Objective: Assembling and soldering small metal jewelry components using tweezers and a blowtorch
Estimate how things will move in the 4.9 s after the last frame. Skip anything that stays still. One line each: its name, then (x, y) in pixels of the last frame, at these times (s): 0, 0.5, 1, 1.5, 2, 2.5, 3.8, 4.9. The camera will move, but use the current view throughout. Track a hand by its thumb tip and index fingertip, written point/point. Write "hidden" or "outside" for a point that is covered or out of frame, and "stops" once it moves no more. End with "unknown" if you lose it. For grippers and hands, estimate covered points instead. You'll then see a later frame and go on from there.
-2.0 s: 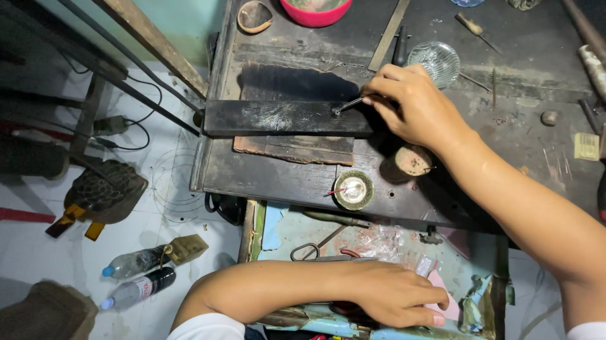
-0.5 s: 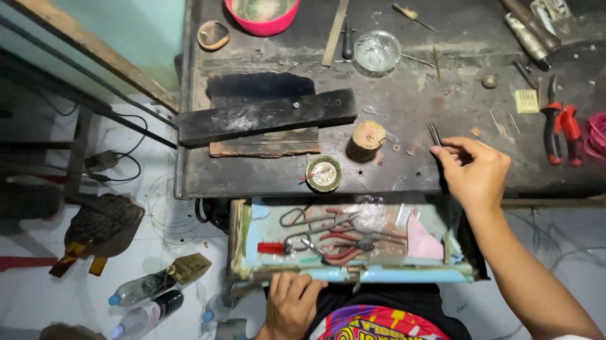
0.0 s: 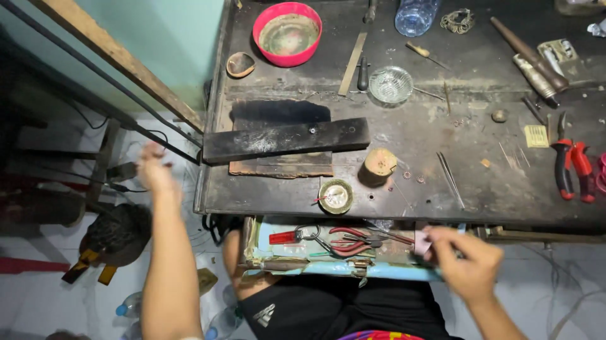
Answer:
blowtorch with hose: hidden (120, 163) (199, 258) (340, 224) (355, 221) (342, 210) (285, 199) (289, 192)
red lighter: (285, 237) (285, 237) (285, 237) (288, 244) (322, 211) (327, 219) hidden hidden
left hand: (149, 148)/(154, 146) (131, 179)/(133, 178) (259, 289)/(265, 283) (293, 247)/(289, 228) (319, 178)/(330, 212) (322, 206)/(331, 219) (287, 234)/(286, 226) (290, 228)/(286, 222)
right hand: (438, 234)/(431, 238) (334, 286)/(327, 274) (279, 306)/(279, 297) (356, 281)/(343, 272) (352, 285)/(362, 244) (337, 277)/(348, 231) (462, 181)/(477, 170) (466, 180)/(466, 174)

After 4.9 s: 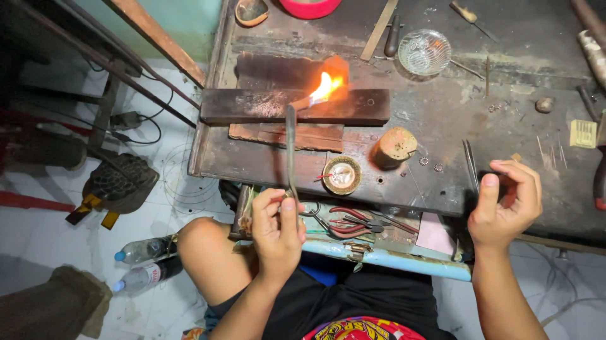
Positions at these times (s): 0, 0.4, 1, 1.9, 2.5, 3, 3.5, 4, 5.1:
blowtorch with hose: (291, 165) (285, 165) (288, 165) (279, 166) (280, 164) (284, 165) (287, 168) (275, 171) (278, 166)
left hand: (288, 204)/(284, 197) (283, 205)/(279, 198) (284, 208)/(280, 201) (275, 207)/(273, 200) (276, 204)/(275, 197) (280, 205)/(277, 198) (282, 209)/(281, 200) (273, 213)/(270, 204) (274, 208)/(273, 201)

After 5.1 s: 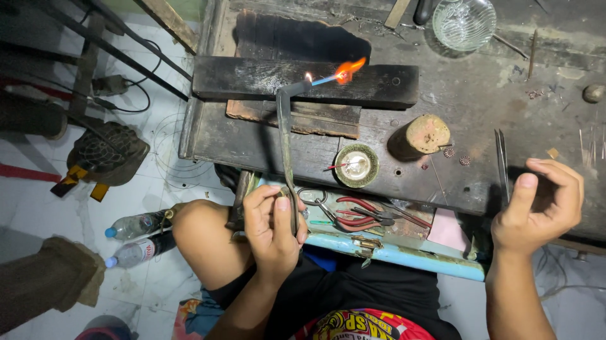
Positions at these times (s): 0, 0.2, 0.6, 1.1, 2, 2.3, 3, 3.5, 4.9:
left hand: (281, 203)/(279, 194) (281, 202)/(278, 193) (279, 204)/(278, 195) (279, 202)/(277, 193) (278, 196)/(277, 188) (277, 193)/(275, 184) (279, 191)/(277, 183) (277, 191)/(277, 182) (282, 187)/(281, 180)

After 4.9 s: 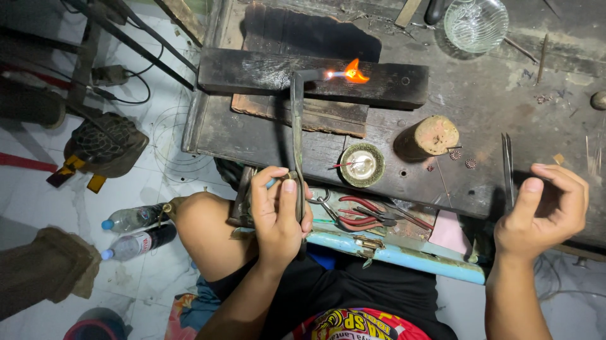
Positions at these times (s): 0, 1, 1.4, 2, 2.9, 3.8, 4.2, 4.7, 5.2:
metal tweezers: (508, 167) (508, 167) (508, 167) (508, 167) (508, 167) (506, 158) (508, 166) (437, 195) (384, 134)
light blue tool drawer: (364, 224) (364, 224) (364, 224) (364, 224) (364, 224) (364, 224) (367, 228) (383, 262) (381, 251)
blowtorch with hose: (297, 141) (301, 138) (304, 140) (4, 176) (181, 0) hidden hidden hidden hidden
left hand: (288, 185)/(287, 177) (291, 181)/(290, 173) (295, 179)/(293, 172) (42, 214)/(3, 190) (173, 30)/(179, 31) (356, 240)/(354, 221) (354, 269)/(357, 259) (407, 285)/(405, 239) (333, 97)/(341, 93)
right hand: (538, 180)/(536, 174) (539, 180)/(538, 174) (540, 179)/(537, 173) (553, 184)/(546, 177) (536, 171)/(542, 170) (517, 168)/(525, 163) (508, 174)/(521, 162) (437, 215)/(441, 206) (478, 185)/(469, 185)

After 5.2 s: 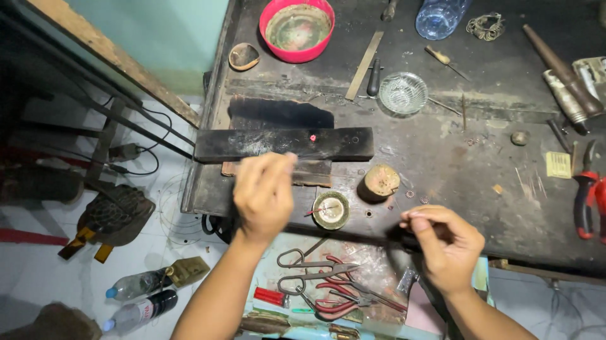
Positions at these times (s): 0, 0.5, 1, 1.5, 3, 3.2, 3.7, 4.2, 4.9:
metal tweezers: (333, 184) (290, 144) (291, 142) (314, 165) (334, 222) (332, 225) (329, 229) (329, 225) (362, 126)
small metal jewelry piece: (313, 138) (313, 138) (313, 137) (370, 205) (370, 205) (370, 205) (370, 205) (370, 205) (398, 127)
left hand: (288, 161)/(293, 157) (276, 148)/(282, 143) (278, 147)/(284, 140) (301, 163)/(310, 161) (318, 226)/(319, 227) (312, 217)/(317, 229) (305, 224)/(311, 234) (316, 228)/(314, 228) (350, 128)/(355, 127)
right hand: (417, 218)/(412, 219) (417, 213)/(411, 217) (414, 211)/(409, 215) (432, 200)/(424, 204) (406, 248)/(402, 246) (402, 250)/(398, 250) (401, 248)/(397, 249) (454, 226)/(429, 230) (518, 202)/(475, 189)

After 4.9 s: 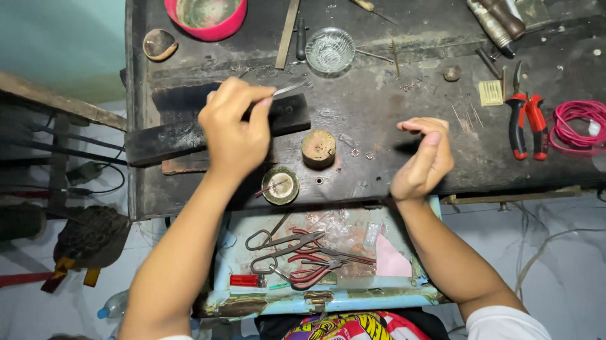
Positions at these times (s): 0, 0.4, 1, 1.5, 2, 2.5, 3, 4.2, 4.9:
metal tweezers: (282, 91) (313, 51) hidden hidden (307, 223) hidden hidden hidden hidden
small metal jewelry piece: (307, 83) (331, 50) hidden hidden hidden hidden hidden hidden hidden
thin metal wire: hidden hidden hidden hidden (426, 177) (349, 208) (338, 180) (349, 224) (353, 233)
small red-handled pliers: (311, 248) (311, 248) (311, 248) (311, 248) (313, 248) (315, 248) (309, 207) (316, 222) (317, 230)
left hand: (269, 95)/(273, 93) (300, 54)/(306, 54) (324, 250)/(327, 249) (299, 228)/(298, 231) (336, 290)/(326, 266) (313, 253)/(331, 247) (311, 217)/(317, 192) (315, 227)/(321, 211) (311, 227)/(323, 215)
right hand: (439, 134)/(404, 130) (422, 133)/(394, 127) (363, 164)/(363, 158) (367, 209)/(360, 185) (465, 188)/(473, 190) (360, 172)/(352, 165) (342, 182)/(348, 178) (330, 221)/(330, 217) (319, 229)/(325, 228)

